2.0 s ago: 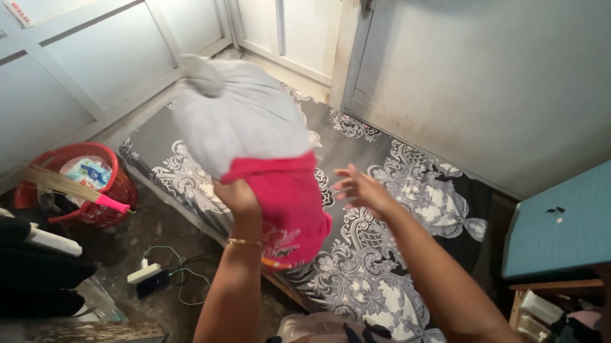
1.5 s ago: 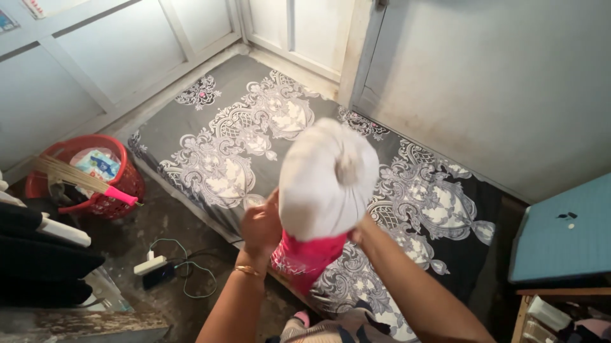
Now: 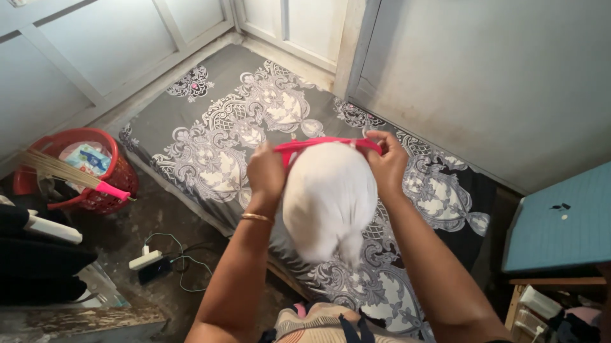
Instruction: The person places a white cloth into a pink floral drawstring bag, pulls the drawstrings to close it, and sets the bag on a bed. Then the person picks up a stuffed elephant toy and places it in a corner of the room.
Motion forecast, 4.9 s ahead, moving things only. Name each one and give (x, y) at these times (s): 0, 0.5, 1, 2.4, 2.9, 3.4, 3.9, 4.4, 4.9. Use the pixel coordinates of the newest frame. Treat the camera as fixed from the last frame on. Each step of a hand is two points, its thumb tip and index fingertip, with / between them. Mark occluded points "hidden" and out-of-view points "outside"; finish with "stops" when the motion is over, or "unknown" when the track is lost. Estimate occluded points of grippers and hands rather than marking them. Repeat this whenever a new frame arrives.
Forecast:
pink floral drawstring cover: (320, 143) (297, 242) (309, 251) (361, 237) (360, 243) (322, 243) (341, 240) (367, 238) (316, 262)
white cloth bolster pillow: (329, 198) (333, 184) (327, 193) (331, 241) (334, 219) (341, 194) (337, 203) (332, 231) (348, 242)
left hand: (285, 150)/(280, 146) (291, 149)/(293, 152) (288, 181)/(297, 181) (309, 261)/(314, 256) (308, 234)/(309, 236) (299, 197)/(297, 197) (295, 198)/(297, 199) (314, 209)/(316, 210) (342, 219)/(336, 214)
right hand: (364, 148)/(366, 138) (363, 153)/(360, 152) (362, 179)/(355, 184) (368, 236)/(363, 235) (367, 226)/(362, 224) (378, 205)/(374, 207) (374, 194)/(368, 195) (366, 194)/(350, 200) (359, 215)/(367, 211)

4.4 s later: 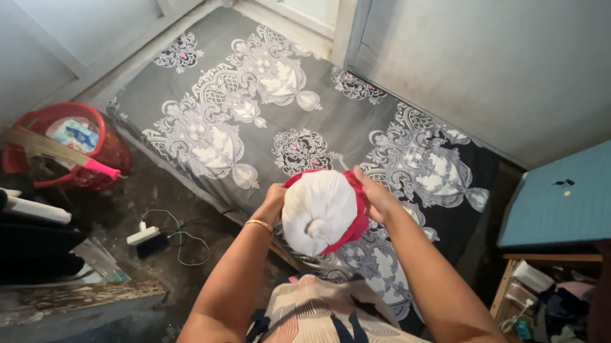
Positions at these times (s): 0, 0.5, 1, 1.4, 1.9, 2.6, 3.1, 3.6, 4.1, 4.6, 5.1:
pink floral drawstring cover: (355, 219) (303, 242) (319, 232) (319, 231) (341, 234) (336, 245) (357, 224) (340, 248) (314, 240) (305, 217) (329, 247)
white cloth bolster pillow: (320, 212) (335, 223) (318, 201) (321, 192) (332, 192) (310, 252) (351, 221) (343, 221) (352, 209) (337, 202) (341, 221)
left hand: (302, 188)/(305, 189) (329, 200)/(323, 194) (293, 192)/(296, 189) (299, 186)/(292, 177) (293, 198)/(282, 198) (331, 232)/(332, 222) (360, 216)/(360, 191) (300, 205)/(305, 206) (326, 189)/(323, 194) (315, 182)/(312, 187) (311, 186)/(302, 198)
right hand: (355, 173)/(339, 179) (348, 194)/(358, 190) (330, 198)/(343, 184) (342, 188)/(345, 188) (353, 188)/(356, 185) (337, 200)/(339, 198) (382, 189)/(379, 183) (376, 194)/(380, 189) (340, 254)/(325, 242) (301, 222)/(297, 214) (347, 206)/(350, 176)

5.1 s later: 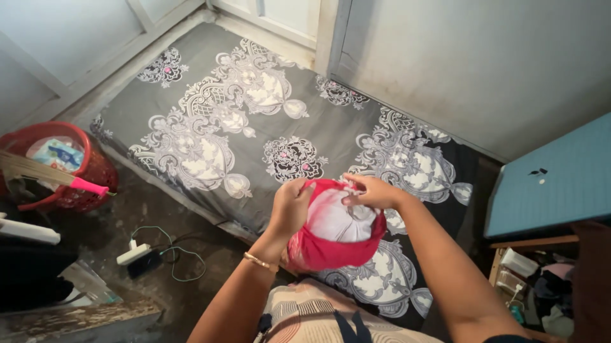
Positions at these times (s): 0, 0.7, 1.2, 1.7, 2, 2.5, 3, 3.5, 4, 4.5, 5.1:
pink floral drawstring cover: (332, 243) (330, 233) (342, 230) (329, 236) (326, 244) (345, 235) (343, 245) (326, 253) (324, 258) (308, 257) (314, 220)
white cloth bolster pillow: (342, 217) (320, 240) (329, 235) hidden hidden hidden hidden hidden hidden hidden hidden
left hand: (312, 184)/(304, 196) (320, 202)/(311, 203) (351, 165)/(355, 161) (345, 190)/(345, 185) (346, 204)/(344, 205) (350, 193)/(351, 204) (345, 199)/(352, 207) (336, 207)/(340, 210) (327, 210)/(330, 204) (322, 200)/(324, 178) (288, 127)/(303, 155)
right hand: (347, 203)/(346, 175) (347, 156)/(350, 163) (349, 129)/(350, 144) (437, 74)/(436, 82) (407, 74)/(405, 82) (360, 103)/(364, 97) (359, 184)/(355, 190) (339, 204)/(335, 202) (333, 198)/(334, 204) (329, 185)/(328, 200) (320, 177)/(328, 177)

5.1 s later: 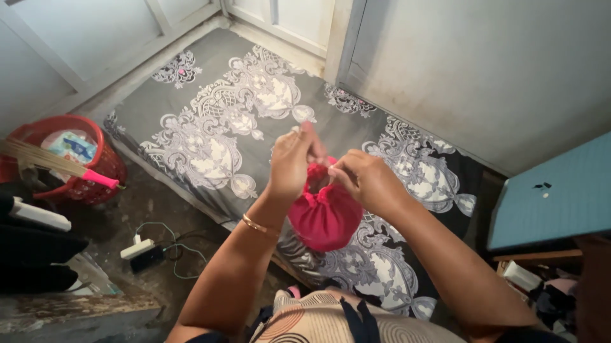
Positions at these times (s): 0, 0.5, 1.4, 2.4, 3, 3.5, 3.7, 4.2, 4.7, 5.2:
pink floral drawstring cover: (325, 214) (306, 206) (332, 215) (329, 234) (338, 233) (346, 222) (346, 217) (346, 212) (347, 215) (351, 210)
left hand: (304, 124)/(316, 152) (251, 102)/(259, 127) (310, 124)/(312, 128) (350, 159)/(354, 174) (347, 182)/(348, 190) (352, 189)/(354, 192) (352, 194)/(355, 192) (353, 195)/(350, 187) (354, 193)/(356, 189) (362, 190)/(358, 191)
right hand: (332, 173)/(340, 174) (355, 194)/(364, 197) (347, 180)/(343, 188) (377, 173)/(373, 180) (357, 200)/(355, 195) (361, 204)/(359, 199) (364, 200)/(361, 195) (362, 196)/(361, 193) (363, 201)/(355, 205) (367, 198)/(361, 202)

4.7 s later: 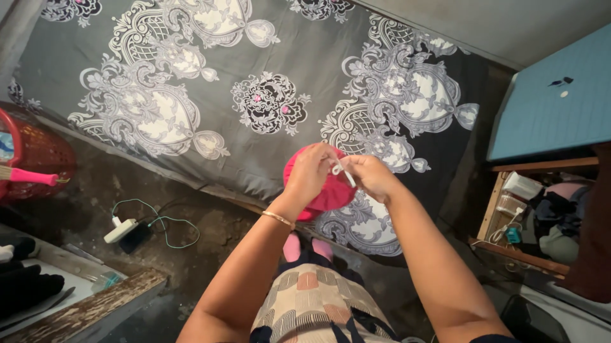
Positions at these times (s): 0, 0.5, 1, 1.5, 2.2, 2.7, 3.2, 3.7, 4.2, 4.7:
pink floral drawstring cover: (327, 188) (330, 182) (328, 178) (337, 187) (315, 169) (351, 94) (341, 132) (350, 173) (335, 209) (316, 222)
left hand: (330, 161)/(332, 156) (340, 157)/(335, 159) (313, 149)/(307, 153) (329, 165)/(326, 165) (224, 147)/(245, 133) (312, 173)/(282, 117) (330, 206)/(239, 132) (316, 205)/(275, 146) (326, 188)/(329, 157) (311, 154)/(323, 136)
right hand: (344, 163)/(335, 168) (349, 159)/(342, 164) (363, 187)/(362, 186) (335, 205)/(342, 165) (438, 243)/(430, 227) (387, 130)/(391, 82) (361, 161)/(361, 128) (466, 77)/(461, 47) (332, 202)/(335, 148) (370, 147)/(364, 131)

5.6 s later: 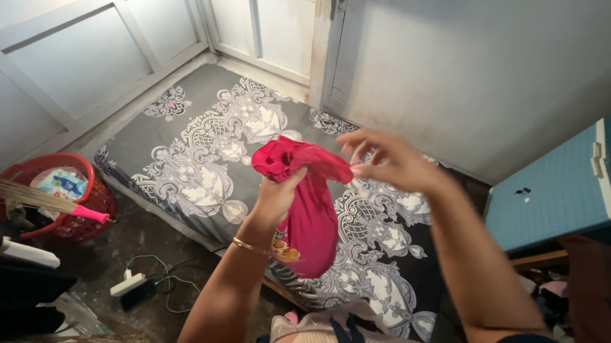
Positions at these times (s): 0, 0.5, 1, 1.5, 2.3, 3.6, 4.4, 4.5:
pink floral drawstring cover: (304, 212) (283, 209) (294, 217) (311, 227) (298, 237) (318, 229) stops
left hand: (301, 168)/(300, 155) (292, 167)/(293, 159) (293, 181)/(292, 168) (323, 172)/(323, 172) (316, 186)/(315, 191) (327, 187)/(332, 187) (325, 195)/(323, 209) (324, 194)/(322, 206)
right hand: (355, 169)/(346, 144) (340, 149)/(339, 160) (343, 131)/(340, 144) (325, 144)/(324, 151) (427, 75)/(420, 95) (384, 159)/(392, 152) (330, 194)/(329, 187) (330, 193)/(326, 184)

